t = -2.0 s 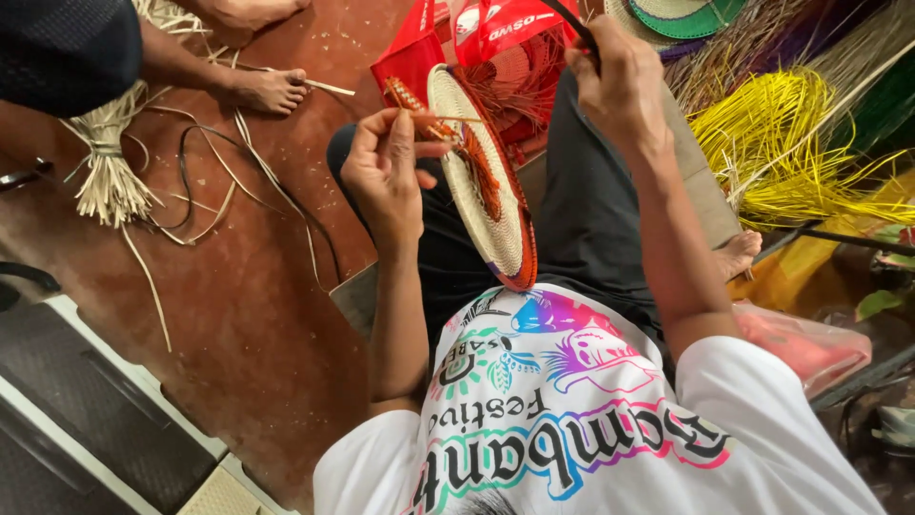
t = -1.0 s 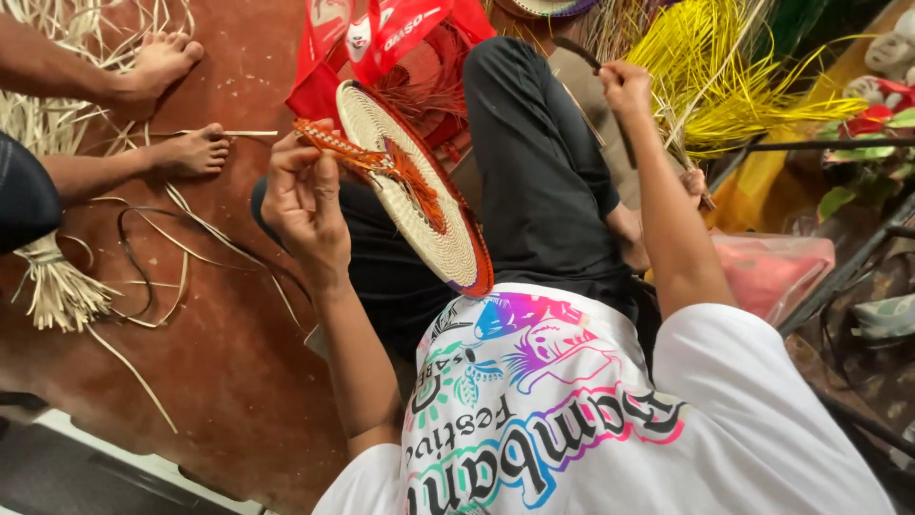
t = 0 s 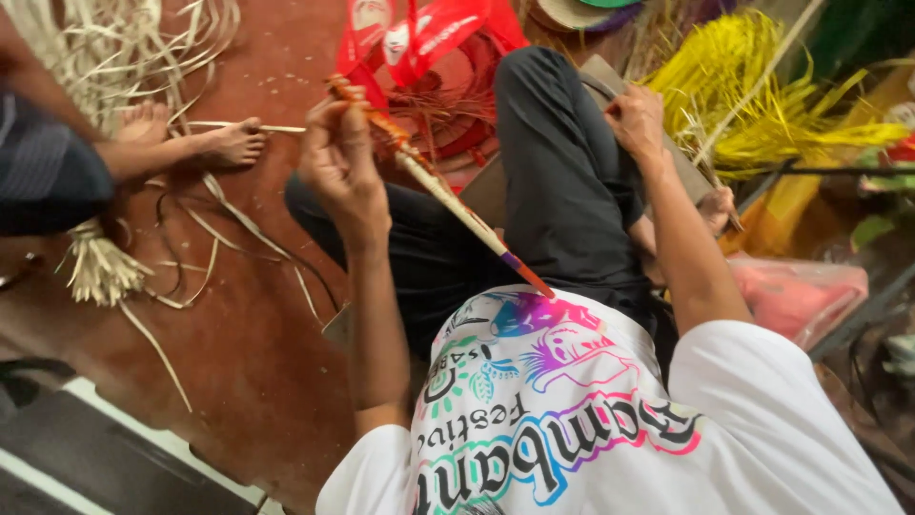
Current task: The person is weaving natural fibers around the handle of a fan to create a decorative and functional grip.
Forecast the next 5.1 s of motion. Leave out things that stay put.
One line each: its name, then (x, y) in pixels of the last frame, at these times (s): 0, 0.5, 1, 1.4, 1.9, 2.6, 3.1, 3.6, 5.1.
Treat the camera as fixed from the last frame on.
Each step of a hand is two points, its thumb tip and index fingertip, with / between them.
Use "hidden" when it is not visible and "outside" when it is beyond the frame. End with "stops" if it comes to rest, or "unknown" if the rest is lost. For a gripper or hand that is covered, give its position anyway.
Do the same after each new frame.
round woven fan with orange braided handle: (446, 197) (444, 209) (444, 209) (444, 211) (441, 210) (436, 211) (409, 226) (404, 226) (419, 221)
curved knife with wooden handle: (610, 109) (613, 124) (617, 151) stops
left hand: (358, 114)/(357, 110) (352, 123)/(350, 113) (353, 123)/(356, 113) (350, 125)/(354, 119) (347, 129)/(351, 125) (333, 135)/(337, 135) (291, 161)/(294, 147) (322, 163)/(312, 150) (314, 162)/(313, 160)
right hand: (608, 115)/(612, 113) (595, 70)/(591, 43) (410, 101)/(389, 83) (408, 121)/(363, 98) (407, 126)/(355, 106) (375, 132)/(340, 110) (333, 176)/(335, 176) (322, 164)/(318, 165) (323, 157)/(322, 157)

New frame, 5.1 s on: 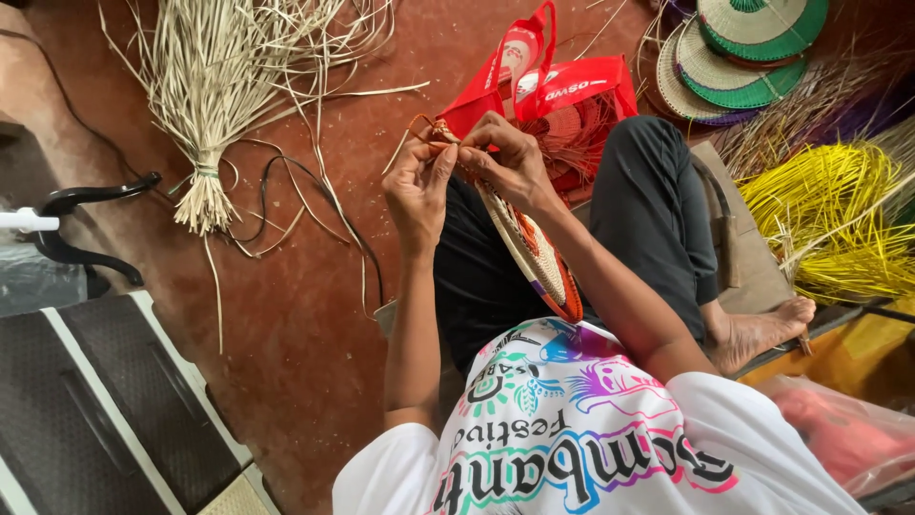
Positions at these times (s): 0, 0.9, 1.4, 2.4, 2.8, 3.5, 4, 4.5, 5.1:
left hand: (454, 151)/(451, 150) (453, 149)/(449, 150) (451, 151)/(448, 152) (428, 129)/(426, 135) (433, 129)/(431, 134) (436, 134)/(429, 140) (444, 133)/(435, 141) (452, 134)/(443, 138) (451, 136)/(446, 137)

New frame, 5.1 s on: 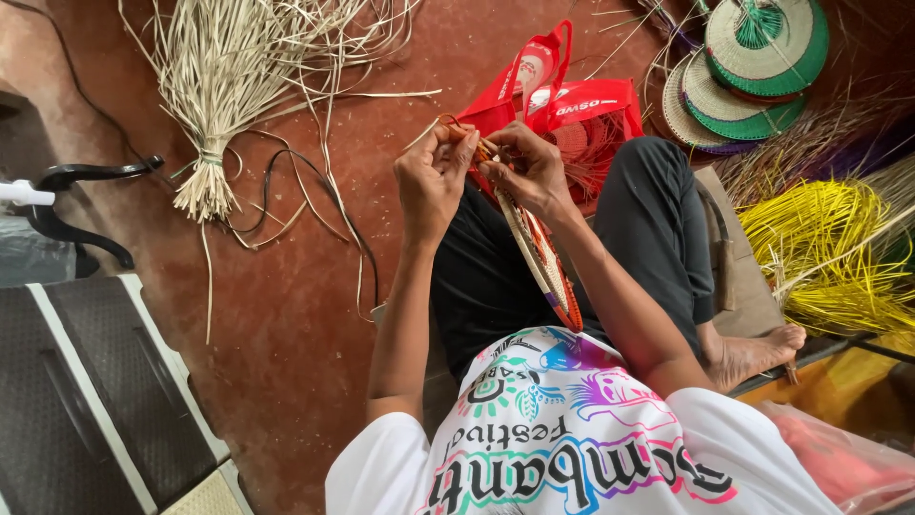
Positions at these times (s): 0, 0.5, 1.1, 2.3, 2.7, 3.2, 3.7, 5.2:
left hand: (477, 135)/(472, 136) (481, 136)/(474, 135) (488, 143)/(490, 133) (495, 150)/(490, 145) (498, 151)/(490, 149) (484, 143)/(476, 146) (479, 142)/(473, 141) (471, 136)/(464, 136)
right hand: (478, 165)/(482, 145) (480, 161)/(486, 143) (504, 155)/(511, 159) (519, 173)/(511, 151) (517, 173)/(505, 152) (502, 160)/(498, 147) (499, 159)/(496, 153) (496, 151)/(488, 143)

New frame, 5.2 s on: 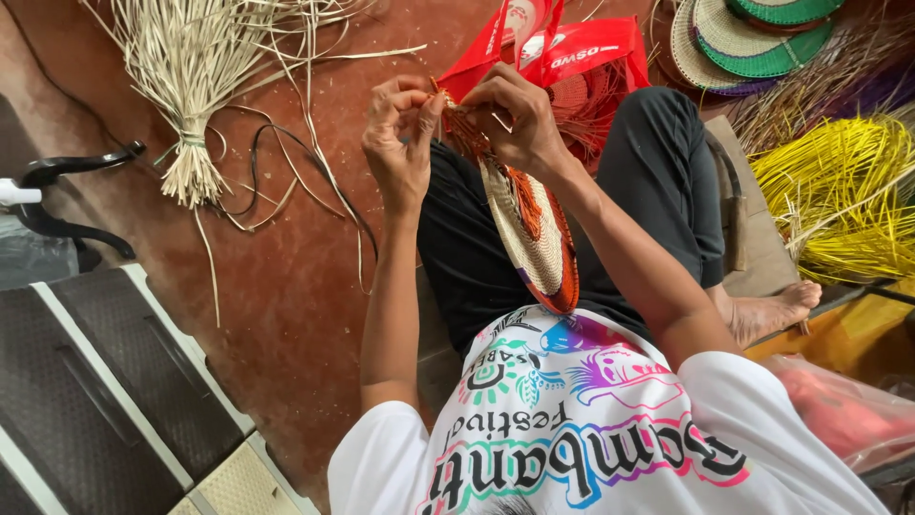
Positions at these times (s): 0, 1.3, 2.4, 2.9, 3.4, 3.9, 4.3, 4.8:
left hand: (443, 102)/(436, 102) (438, 104)/(431, 101) (451, 112)/(446, 117) (447, 114)/(437, 114) (453, 117)/(444, 115) (462, 112)/(447, 109) (451, 116)/(452, 95) (471, 124)/(456, 88)
right hand: (475, 115)/(464, 107) (467, 123)/(463, 114) (466, 130)/(469, 121) (480, 118)/(473, 114) (462, 127)/(469, 119) (477, 129)/(480, 136) (485, 145)/(481, 149) (490, 135)/(495, 140)

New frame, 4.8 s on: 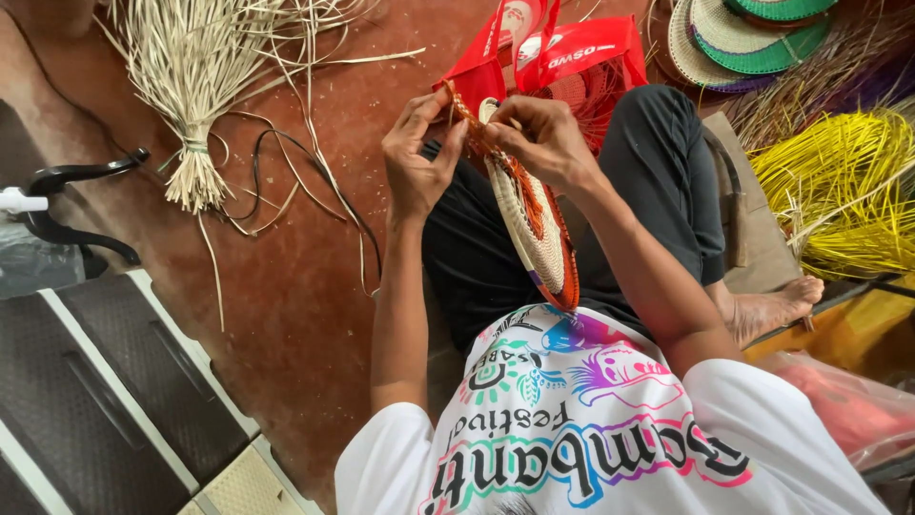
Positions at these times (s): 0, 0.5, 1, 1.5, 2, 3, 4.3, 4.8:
left hand: (466, 125)/(451, 90) (456, 112)/(453, 96) (459, 113)/(452, 96) (456, 112)/(452, 105) (455, 110)/(454, 95) (460, 131)/(470, 155) (456, 114)/(447, 122) (452, 112)/(447, 113)
right hand: (484, 135)/(490, 140) (487, 135)/(474, 114) (486, 135)/(472, 114) (478, 119)/(477, 119) (474, 117)/(481, 119) (475, 113)/(473, 111) stops

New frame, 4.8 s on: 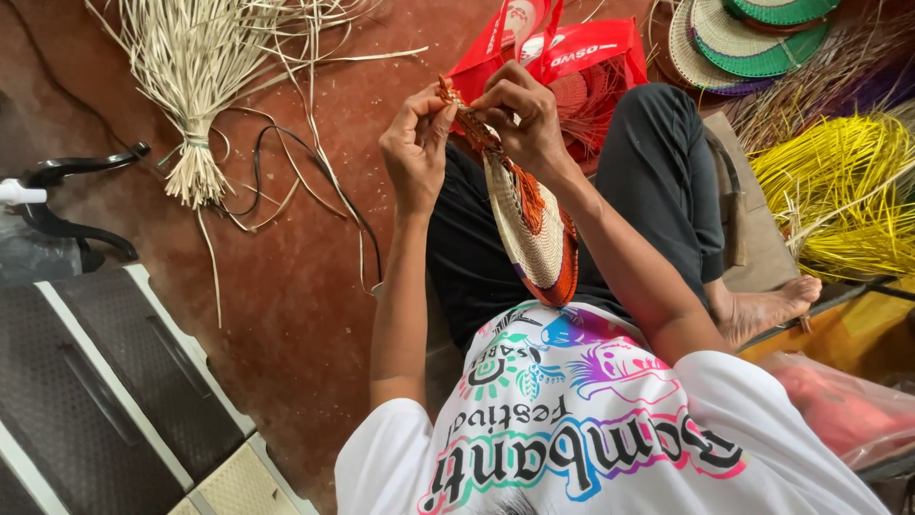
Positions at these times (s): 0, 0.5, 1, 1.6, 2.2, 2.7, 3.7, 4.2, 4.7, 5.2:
round woven fan with orange braided handle: (526, 206) (525, 204) (528, 206) (534, 207) (534, 207) (538, 208) (545, 205) (546, 204) stops
left hand: (455, 110)/(450, 110) (457, 114)/(449, 109) (459, 109)/(450, 106) (472, 112)/(463, 113) (472, 115)/(451, 92) (483, 115)/(468, 101) (496, 117)/(488, 94) (501, 102)/(490, 101) (500, 106)/(493, 101) (501, 102)/(501, 95)
right hand: (475, 114)/(474, 113) (471, 126)/(476, 116) (468, 132)/(475, 112) (480, 125)/(488, 119) (499, 140)/(505, 141) (497, 133)/(498, 140) (516, 135)/(510, 109) (528, 126)/(507, 107) (507, 116)/(513, 115) (517, 117)/(522, 111)

